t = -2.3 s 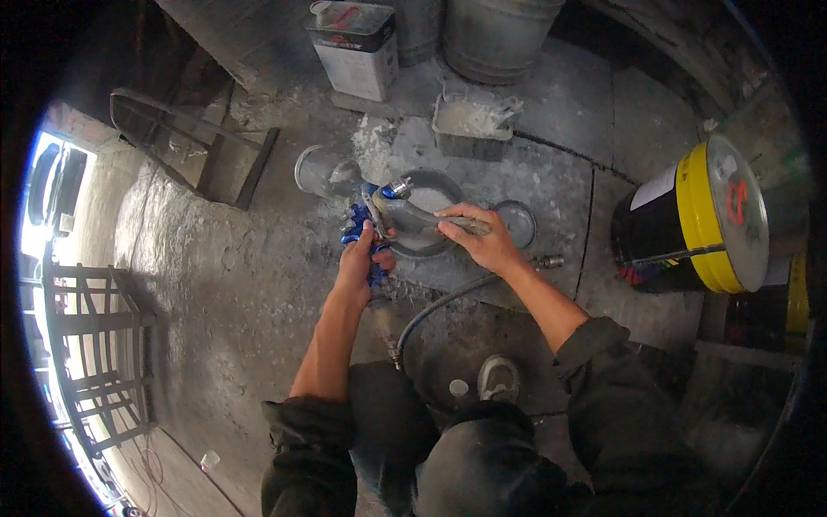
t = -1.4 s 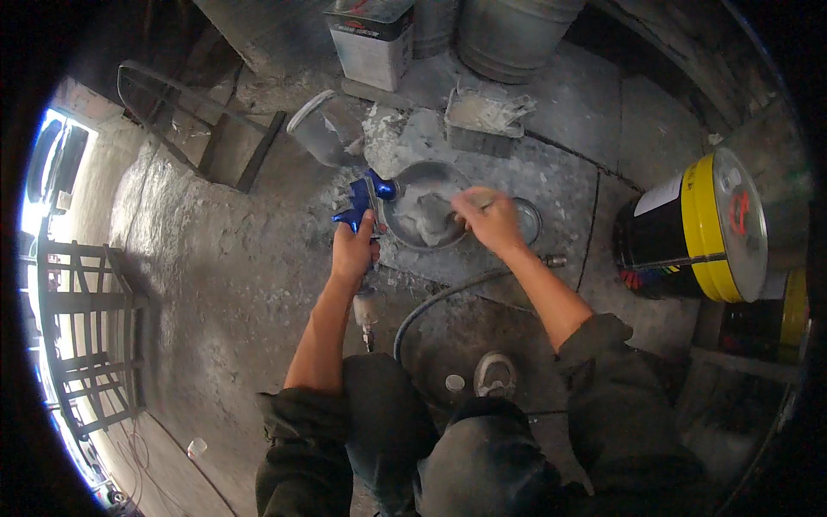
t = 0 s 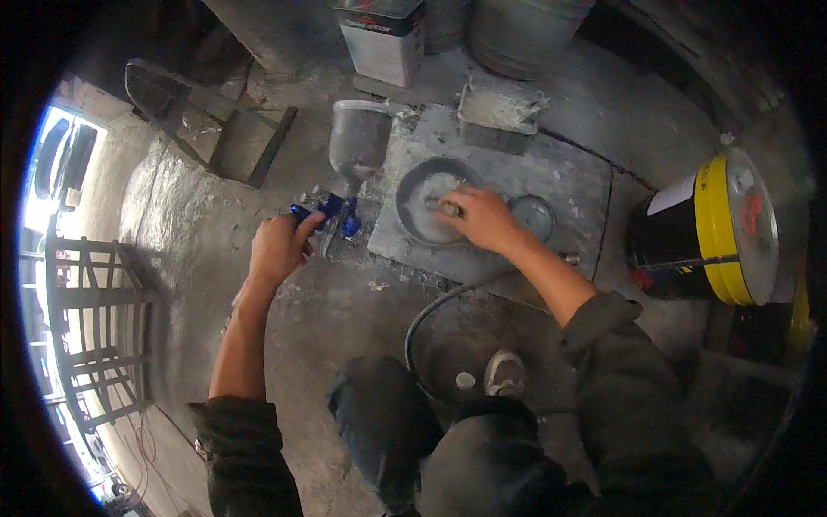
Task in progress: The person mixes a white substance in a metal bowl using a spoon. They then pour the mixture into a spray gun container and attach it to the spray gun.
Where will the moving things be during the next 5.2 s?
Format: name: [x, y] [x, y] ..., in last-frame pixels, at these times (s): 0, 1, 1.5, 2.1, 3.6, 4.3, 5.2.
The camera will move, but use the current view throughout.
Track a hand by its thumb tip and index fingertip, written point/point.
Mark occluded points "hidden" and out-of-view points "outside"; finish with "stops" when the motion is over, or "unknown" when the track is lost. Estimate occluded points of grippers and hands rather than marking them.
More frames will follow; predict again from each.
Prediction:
blue spray gun with gray cup: [331, 207] [360, 239] [360, 245] [371, 250] [335, 220] [336, 216] [350, 234]
gray paintbrush: [442, 206] [441, 154] [438, 212] [478, 150] [452, 162] [460, 202] [457, 150]
left hand: [319, 215]/[305, 239] [347, 239]/[324, 265] [341, 240]/[327, 274] [351, 245]/[332, 287] [317, 260]/[335, 281] [331, 245]/[338, 257] [355, 271]/[343, 276]
right hand: [441, 212]/[448, 200] [461, 141]/[460, 149] [450, 216]/[452, 205] [493, 129]/[488, 145] [482, 164]/[473, 169] [464, 206]/[469, 202] [468, 146]/[466, 155]

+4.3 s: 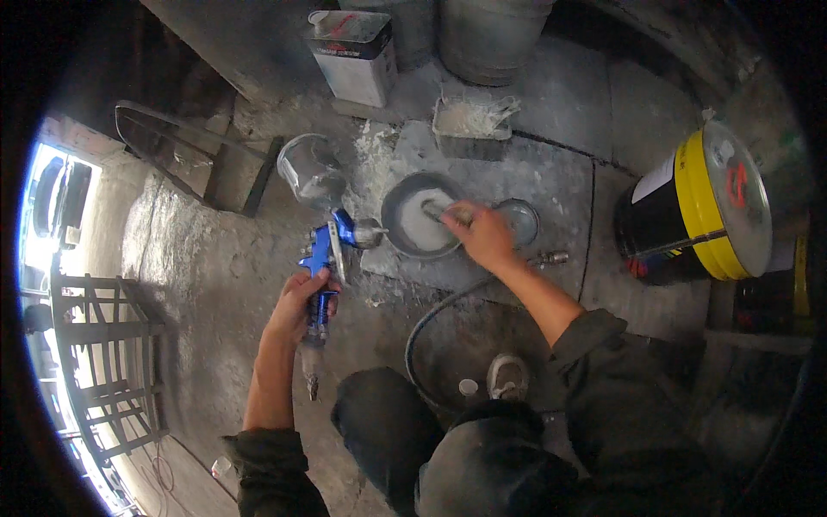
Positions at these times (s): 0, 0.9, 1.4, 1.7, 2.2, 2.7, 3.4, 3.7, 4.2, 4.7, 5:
blue spray gun with gray cup: [324, 238] [340, 254] [333, 240] [327, 245] [300, 257] [315, 262] [317, 278] [325, 277] [333, 271] [332, 275] [338, 272]
gray paintbrush: [443, 213] [431, 164] [416, 159] [418, 160] [447, 203] [430, 198] [444, 217] [438, 218] [405, 168] [439, 220] [433, 203]
left hand: [323, 265]/[330, 277] [348, 288]/[337, 294] [330, 297]/[314, 276] [322, 298]/[307, 280] [304, 300]/[292, 287] [318, 304]/[308, 286] [303, 287]/[287, 304] [311, 281]/[293, 307] [320, 279]/[290, 297] [315, 278]/[305, 312] [320, 276]/[311, 311]
right hand: [447, 216]/[452, 212] [441, 158]/[441, 167] [424, 142]/[431, 157] [431, 135]/[434, 154] [446, 204]/[452, 205] [452, 177]/[449, 191] [439, 207]/[445, 204] [438, 204]/[443, 210] [425, 141]/[427, 159] [443, 209]/[450, 213] [451, 184]/[448, 199]

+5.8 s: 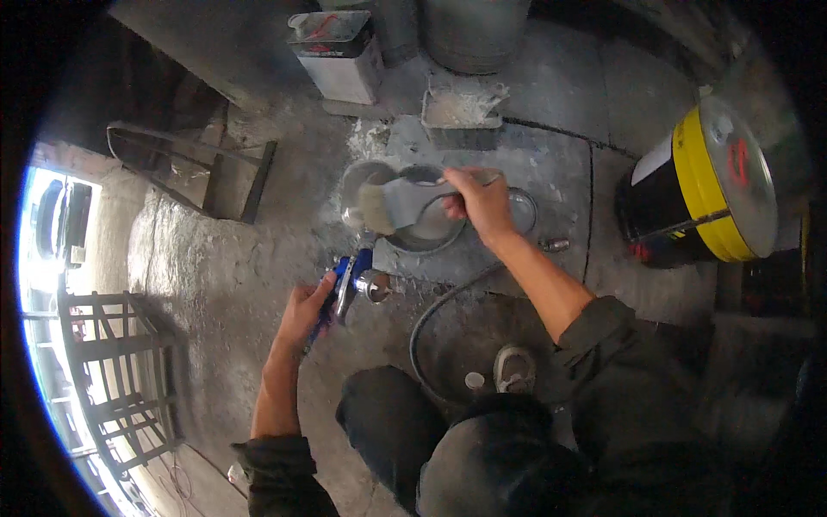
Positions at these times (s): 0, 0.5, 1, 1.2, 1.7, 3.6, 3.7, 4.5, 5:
blue spray gun with gray cup: [348, 270] [326, 264] [313, 258] [319, 255] [331, 228] [346, 205] [345, 204] [370, 215] [365, 215]
gray paintbrush: [416, 195] [435, 211] [446, 198] [449, 186] [431, 194] [442, 206] [443, 198] [431, 188] [453, 197]
left hand: [328, 271]/[329, 312] [311, 279]/[329, 309] [307, 275]/[325, 307] [308, 268]/[328, 298] [337, 239]/[345, 266] [361, 222]/[372, 229] [362, 222]/[373, 229] [387, 235]/[386, 245] [361, 253]/[349, 246]
right hand: [448, 171]/[443, 183] [435, 212]/[444, 209] [454, 173]/[455, 184] [451, 180]/[458, 184] [455, 174]/[455, 184] [449, 210]/[450, 203] [451, 204]/[453, 197] [458, 166]/[458, 177] [459, 189]/[466, 192]

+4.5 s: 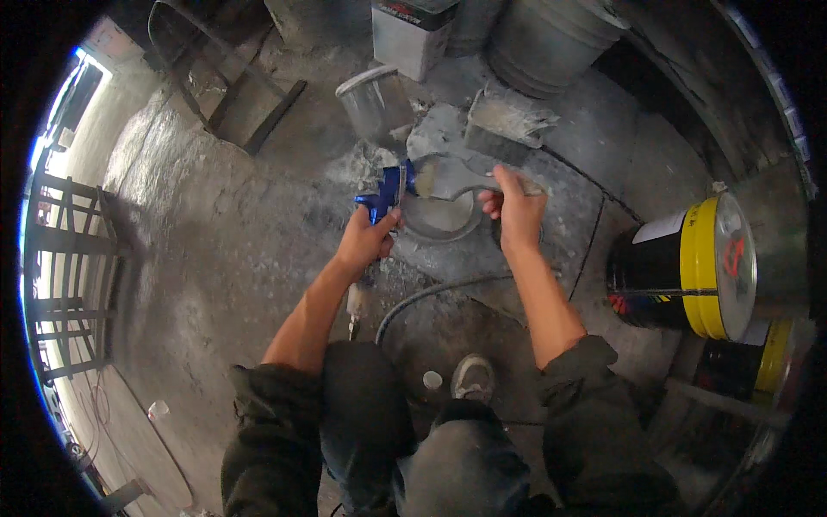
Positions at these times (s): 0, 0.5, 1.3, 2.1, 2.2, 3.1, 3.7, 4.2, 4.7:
blue spray gun with gray cup: [389, 185] [381, 183] [386, 235] [362, 227] [366, 226] [336, 164] [344, 164] [353, 187] [370, 208]
gray paintbrush: [460, 180] [473, 196] [421, 175] [459, 202] [466, 186] [445, 200] [433, 208] [439, 209] [443, 156]
left hand: [399, 210]/[394, 220] [365, 220]/[354, 208] [355, 222]/[366, 216] [327, 217]/[337, 208] [332, 216]/[342, 206] [349, 201]/[343, 203] [358, 191]/[356, 195] [338, 201]/[330, 223] [355, 211]/[339, 248]
right hand: [495, 168]/[489, 179] [483, 190]/[486, 196] [435, 156]/[440, 172] [469, 182]/[474, 194] [485, 158]/[486, 179] [443, 212]/[452, 201] [445, 203]/[441, 204] [447, 217]/[452, 209] [460, 148]/[463, 147]

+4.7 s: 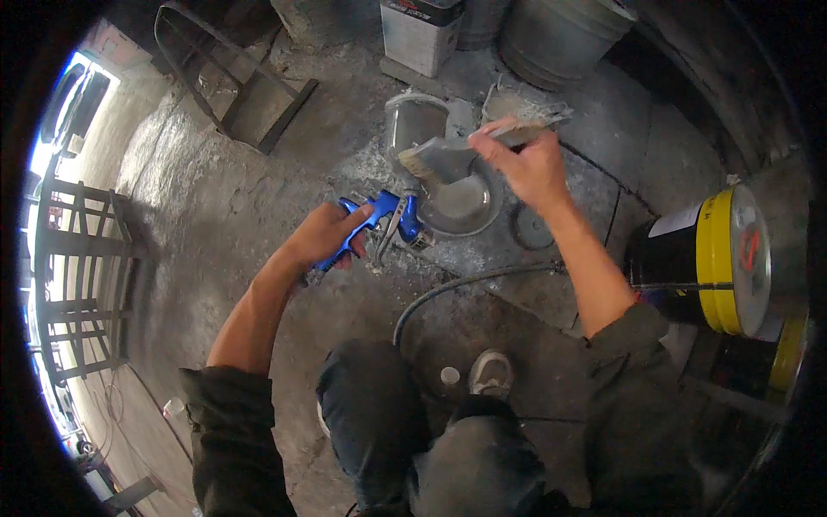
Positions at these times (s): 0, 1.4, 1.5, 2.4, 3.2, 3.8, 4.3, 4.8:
blue spray gun with gray cup: [385, 204] [360, 191] [362, 195] [325, 200] [363, 241] [330, 199] [334, 190] [343, 185]
gray paintbrush: [457, 151] [482, 142] [435, 166] [465, 192] [476, 125] [482, 162] [468, 189] [476, 189]
left hand: [370, 208]/[355, 245] [348, 246]/[336, 220] [346, 248]/[335, 221] [312, 235]/[309, 242] [339, 237]/[328, 282] [309, 229]/[327, 262] [307, 208]/[327, 246] [332, 209]/[347, 234]
right hand: [474, 142]/[476, 142] [508, 131]/[509, 140] [448, 153]/[452, 160] [464, 191]/[473, 187] [490, 106]/[487, 124] [506, 150]/[501, 163] [469, 185]/[477, 182] [479, 178]/[488, 180]

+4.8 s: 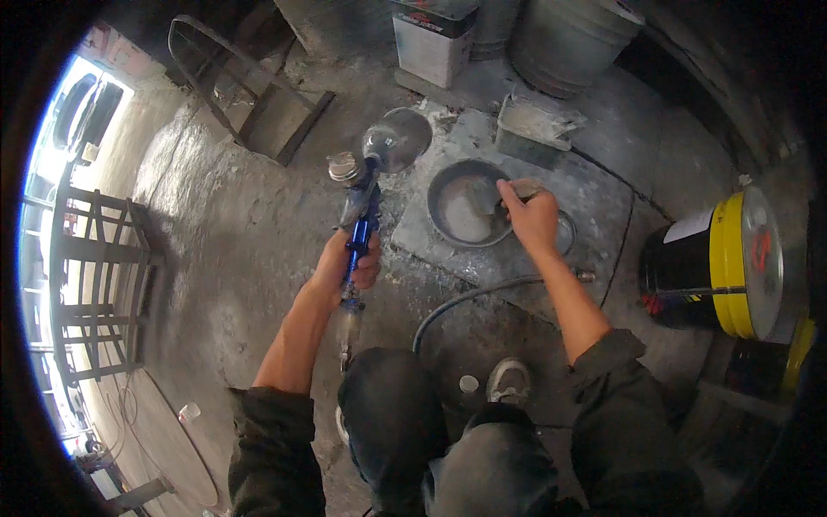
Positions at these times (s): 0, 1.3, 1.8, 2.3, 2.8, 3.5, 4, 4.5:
blue spray gun with gray cup: [364, 198] [377, 175] [395, 177] [407, 185] [406, 236] [417, 240] [360, 256] [360, 272]
gray paintbrush: [495, 200] [494, 206] [461, 177] [478, 175] [481, 210] [471, 163] [487, 198] [485, 199]
left hand: [354, 221]/[370, 246] [383, 195]/[381, 208] [393, 209]/[387, 211] [394, 220]/[383, 214] [358, 237]/[378, 222] [373, 235]/[395, 220] [334, 286]/[338, 268] [334, 306]/[334, 289]
right hand: [497, 190]/[506, 192] [500, 202]/[504, 201] [490, 165]/[489, 177] [512, 161]/[508, 173] [483, 206]/[489, 200] [482, 135]/[497, 151] [490, 188]/[501, 200] [485, 197]/[494, 196]

